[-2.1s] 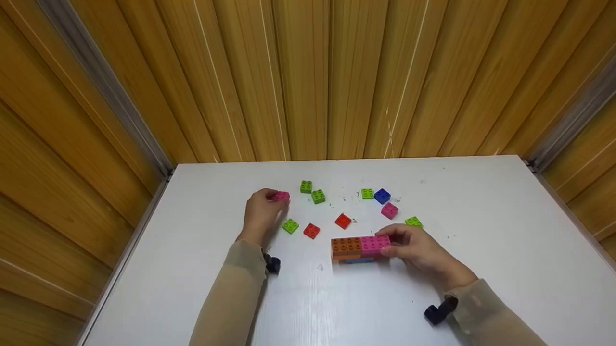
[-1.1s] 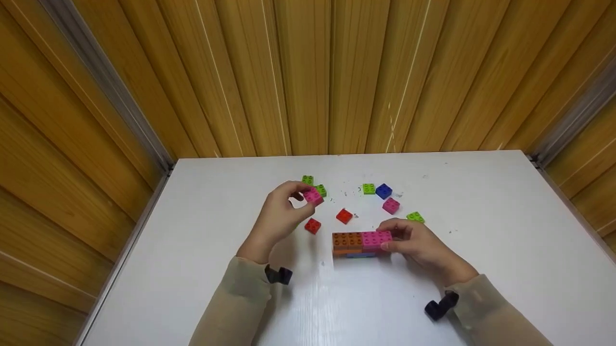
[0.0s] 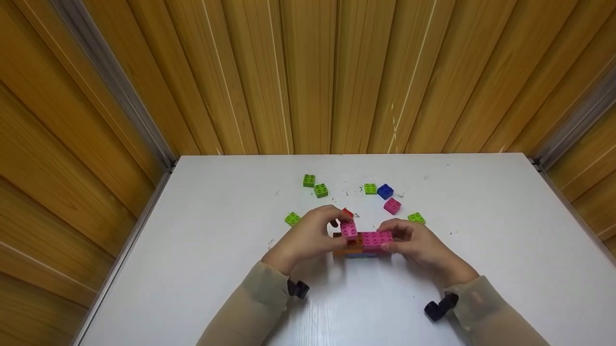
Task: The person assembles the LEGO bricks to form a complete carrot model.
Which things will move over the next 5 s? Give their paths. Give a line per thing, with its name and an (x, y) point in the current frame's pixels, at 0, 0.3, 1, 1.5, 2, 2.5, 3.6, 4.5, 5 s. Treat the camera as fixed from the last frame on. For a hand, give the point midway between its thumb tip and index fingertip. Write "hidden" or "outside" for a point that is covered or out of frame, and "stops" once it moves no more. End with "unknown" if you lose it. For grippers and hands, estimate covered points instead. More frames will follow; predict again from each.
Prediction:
right hand: (385, 242) (385, 242) (385, 242) (385, 243) (384, 243) (384, 243) (393, 220) (398, 200) (395, 207)

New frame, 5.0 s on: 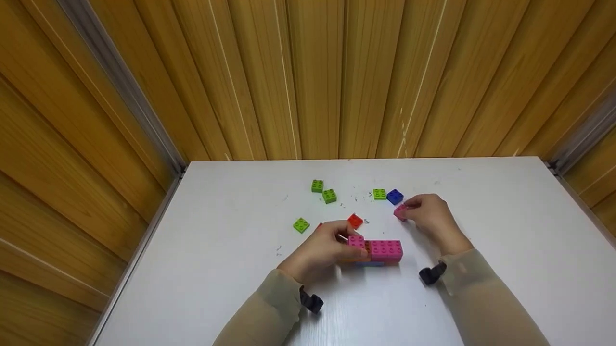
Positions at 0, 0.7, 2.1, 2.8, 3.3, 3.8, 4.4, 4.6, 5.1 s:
small pink square brick: (401, 212) (400, 205) (388, 237) (387, 243) stops
right hand: (405, 213) (404, 204) (392, 237) (391, 243) stops

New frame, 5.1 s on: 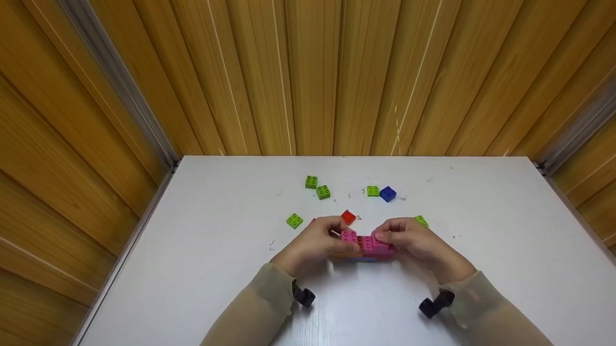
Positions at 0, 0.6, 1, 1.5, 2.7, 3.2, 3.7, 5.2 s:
lime green square brick: (311, 182) (311, 182) (311, 182) (311, 182) (311, 182) (311, 182) (310, 182) (343, 205)
left hand: (360, 246) (360, 246) (360, 247) (360, 246) (322, 188) (317, 184) (311, 186) (346, 209)
right hand: (379, 240) (381, 239) (389, 247) stops

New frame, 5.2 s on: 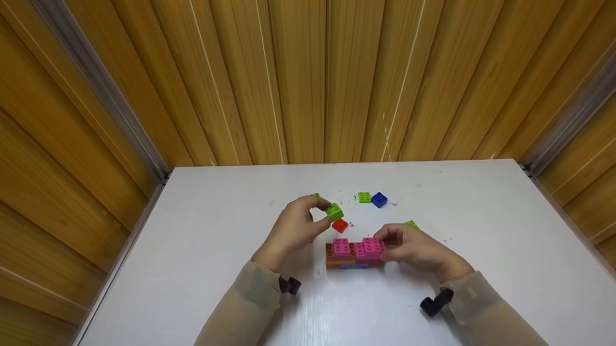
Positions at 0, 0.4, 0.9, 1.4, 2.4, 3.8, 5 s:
lime green square brick: (334, 212) (346, 224) (355, 239) (357, 246) stops
left hand: (338, 216) (349, 229) (359, 243) (361, 251) stops

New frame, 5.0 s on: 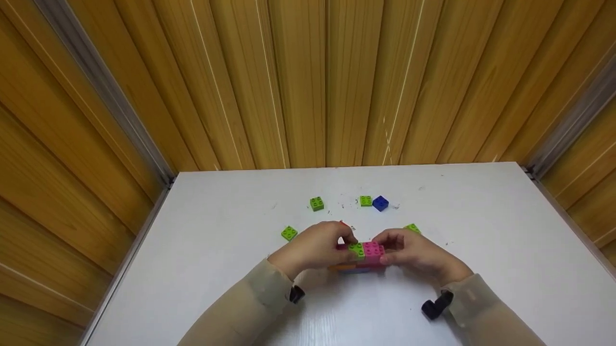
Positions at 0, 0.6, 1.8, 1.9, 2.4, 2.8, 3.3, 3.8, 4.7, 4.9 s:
lime green square brick: (317, 204) (317, 204) (318, 203) (317, 203) (324, 204) (333, 212) (339, 225) (343, 230) (348, 242) (348, 243)
left hand: (361, 255) (337, 211) (324, 207) (324, 207) (332, 207) (342, 214) (347, 228) (351, 232) (356, 245) (357, 248)

